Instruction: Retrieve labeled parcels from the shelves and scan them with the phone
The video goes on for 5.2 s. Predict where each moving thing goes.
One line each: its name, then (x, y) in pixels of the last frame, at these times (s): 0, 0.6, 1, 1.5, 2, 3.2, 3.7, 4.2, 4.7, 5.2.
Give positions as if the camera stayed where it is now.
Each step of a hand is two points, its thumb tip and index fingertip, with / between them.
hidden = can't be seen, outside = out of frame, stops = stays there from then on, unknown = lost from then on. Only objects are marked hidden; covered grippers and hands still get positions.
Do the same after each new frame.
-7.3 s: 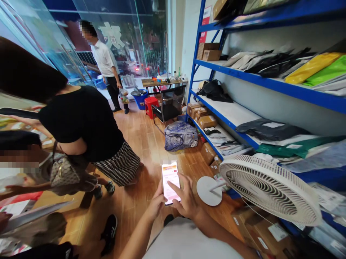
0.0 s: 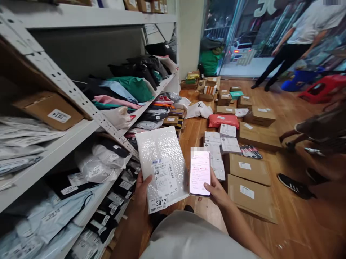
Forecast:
smartphone: (200, 172) (211, 188) (215, 189) (215, 189) (215, 188) (224, 192) (224, 193) (200, 183) (194, 185) (252, 248)
white bubble mailer labeled 3012: (162, 168) (199, 155) (210, 155) (214, 156) (207, 156) (197, 168) (197, 167) (189, 152) (222, 177) outside
left hand: (151, 175)/(147, 166) (194, 169)/(195, 164) (206, 167)/(205, 165) (207, 181)/(204, 164) (196, 173)/(199, 162) (195, 181)/(187, 165) (194, 181)/(187, 165) (180, 165)/(182, 155) (206, 183)/(205, 182) (275, 248)/(264, 244)
right hand: (203, 184)/(204, 163) (218, 201)/(212, 177) (222, 199)/(216, 179) unknown

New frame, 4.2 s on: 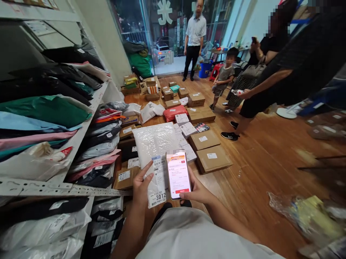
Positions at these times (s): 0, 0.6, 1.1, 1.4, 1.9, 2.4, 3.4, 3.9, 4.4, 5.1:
smartphone: (178, 175) (175, 180) (229, 193) (312, 200) outside outside outside outside outside (330, 46)
white bubble mailer labeled 3012: (157, 155) (188, 159) (266, 182) outside outside outside outside outside outside (324, 32)
left hand: (154, 172)/(152, 162) (182, 172)/(182, 171) (237, 182)/(232, 185) (315, 183)/(307, 190) outside outside outside outside outside (317, 39)/(313, 40)
right hand: (180, 197)/(181, 165) (165, 195)/(183, 174) (221, 203)/(237, 188) (308, 211)/(317, 196) outside outside outside outside outside (333, 44)/(329, 46)

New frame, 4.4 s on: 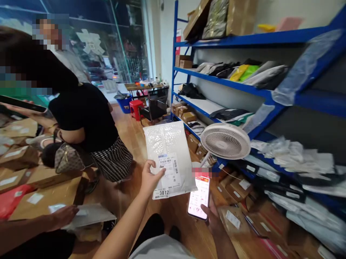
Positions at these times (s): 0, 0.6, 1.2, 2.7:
smartphone: (199, 195) (168, 123) (153, 99) (129, 85)
white bubble mailer labeled 3012: (169, 159) (144, 105) (137, 93) (105, 77)
left hand: (163, 169)/(153, 169) (144, 114)/(138, 114) (138, 99)/(133, 100) (116, 81)/(117, 83)
right hand: (202, 204)/(203, 187) (167, 123)/(171, 122) (151, 100)/(154, 98) (129, 84)/(131, 86)

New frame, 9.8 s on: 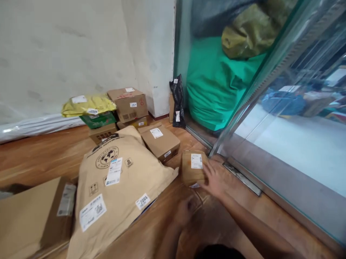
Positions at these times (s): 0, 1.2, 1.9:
small tape-wrapped brown parcel: (194, 168) (190, 151) (187, 139)
flat cardboard box: (160, 142) (162, 135) (161, 136)
left hand: (197, 200)/(199, 194) (160, 149)/(163, 142) (160, 155)/(162, 143)
right hand: (199, 181)/(203, 165) (198, 159)/(201, 145) (174, 136)/(176, 137)

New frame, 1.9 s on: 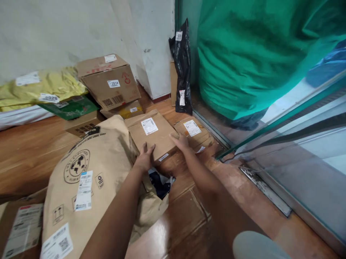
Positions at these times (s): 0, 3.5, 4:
flat cardboard box: (153, 135) (67, 248) (67, 248)
right hand: (172, 134)/(176, 134) outside outside

